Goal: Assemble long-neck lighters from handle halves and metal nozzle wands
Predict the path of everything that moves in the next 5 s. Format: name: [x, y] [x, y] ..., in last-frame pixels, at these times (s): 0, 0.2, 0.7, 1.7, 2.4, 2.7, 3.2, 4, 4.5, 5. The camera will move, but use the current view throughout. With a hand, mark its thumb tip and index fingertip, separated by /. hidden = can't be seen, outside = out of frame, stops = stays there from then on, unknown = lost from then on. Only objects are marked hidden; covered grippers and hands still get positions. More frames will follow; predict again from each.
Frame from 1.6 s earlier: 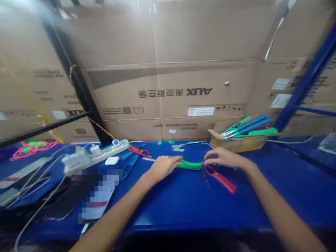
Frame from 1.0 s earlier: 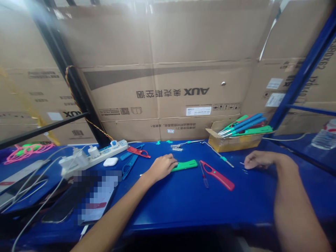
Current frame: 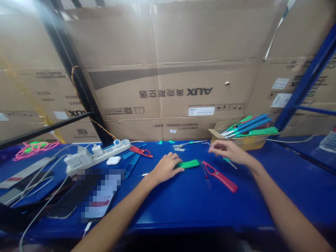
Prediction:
small screwdriver: [207, 181] [207, 181] [207, 181] [207, 181] [206, 177] [209, 168] [206, 151] stops
right hand: [210, 150]/[211, 153] [197, 155]/[199, 157] [196, 158]/[196, 160] [195, 159]/[194, 161] [208, 197]/[205, 186] [207, 176]/[206, 170] [207, 144]/[209, 145] [204, 145]/[207, 147] stops

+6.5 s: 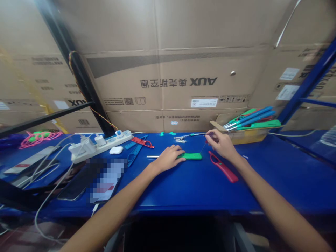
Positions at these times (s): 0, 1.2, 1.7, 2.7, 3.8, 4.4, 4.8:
right hand: [205, 137]/[206, 137] [205, 137]/[206, 137] [202, 139]/[200, 133] [205, 135]/[200, 130] [206, 135]/[198, 129] [204, 138]/[201, 136] [204, 138]/[200, 135]

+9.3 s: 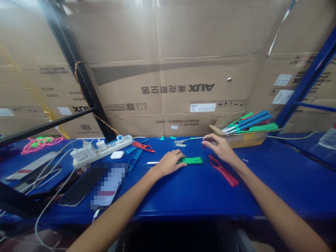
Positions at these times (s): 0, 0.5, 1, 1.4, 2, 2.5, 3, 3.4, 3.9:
green long-neck lighter: [186, 160] [186, 160] [186, 162] [187, 161] [186, 160] [185, 154] [195, 138] stops
small screwdriver: [204, 146] [203, 146] [203, 148] [205, 147] [202, 150] [200, 151] [197, 152] stops
left hand: [187, 164]/[186, 159] [188, 164]/[186, 158] [188, 165]/[187, 158] [188, 165]/[186, 158] [186, 166]/[181, 157] [185, 158]/[182, 153] [191, 161]/[194, 157] [192, 168]/[197, 160] [192, 168]/[196, 162]
right hand: [203, 141]/[203, 142] [204, 141]/[199, 135] [203, 143]/[205, 141] [203, 140]/[205, 138] [205, 152]/[201, 151] [189, 161]/[186, 150] [196, 147]/[193, 145] [200, 144]/[199, 146] [199, 143]/[199, 146]

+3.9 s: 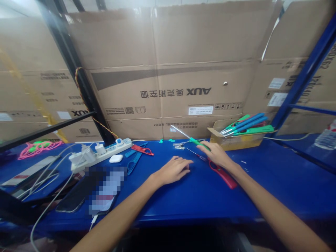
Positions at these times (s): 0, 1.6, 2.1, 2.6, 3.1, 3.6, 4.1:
green long-neck lighter: [194, 141] hidden [239, 121] stops
red handle half: [142, 149] [142, 149] [142, 149] [140, 149] [151, 151] [180, 155] [182, 158]
left hand: [190, 171]/[195, 165] [189, 169]/[192, 163] [189, 169]/[191, 161] [168, 153]/[161, 147] [170, 157]/[164, 156] [184, 170]/[186, 164] [181, 165]/[180, 157]

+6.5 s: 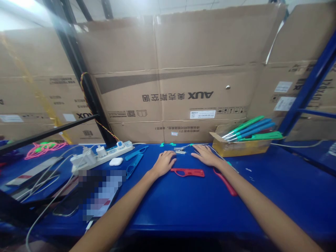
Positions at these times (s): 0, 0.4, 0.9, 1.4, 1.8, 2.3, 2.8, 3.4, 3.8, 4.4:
metal nozzle wand with green collar: [192, 145] [192, 145] [193, 149] [183, 148] [174, 146] [176, 149] [178, 151] [174, 157] [179, 152] [178, 151]
metal nozzle wand with green collar: [229, 164] [235, 169] [243, 176] stops
left hand: [176, 159]/[177, 156] [175, 159]/[177, 156] [175, 159]/[177, 154] [182, 156]/[182, 146] [176, 147]/[178, 146] [180, 150]/[181, 149] [181, 152]/[182, 155] [180, 156]/[176, 143] [176, 154]/[180, 148] [174, 152]/[175, 150]
right hand: [191, 153]/[191, 146] [193, 151]/[194, 143] [197, 150]/[195, 150] [192, 148]/[185, 144] [193, 147]/[202, 131] [177, 164]/[174, 156] [183, 154]/[182, 157] [185, 155]/[185, 161] [188, 156]/[187, 148] [191, 153]/[191, 153]

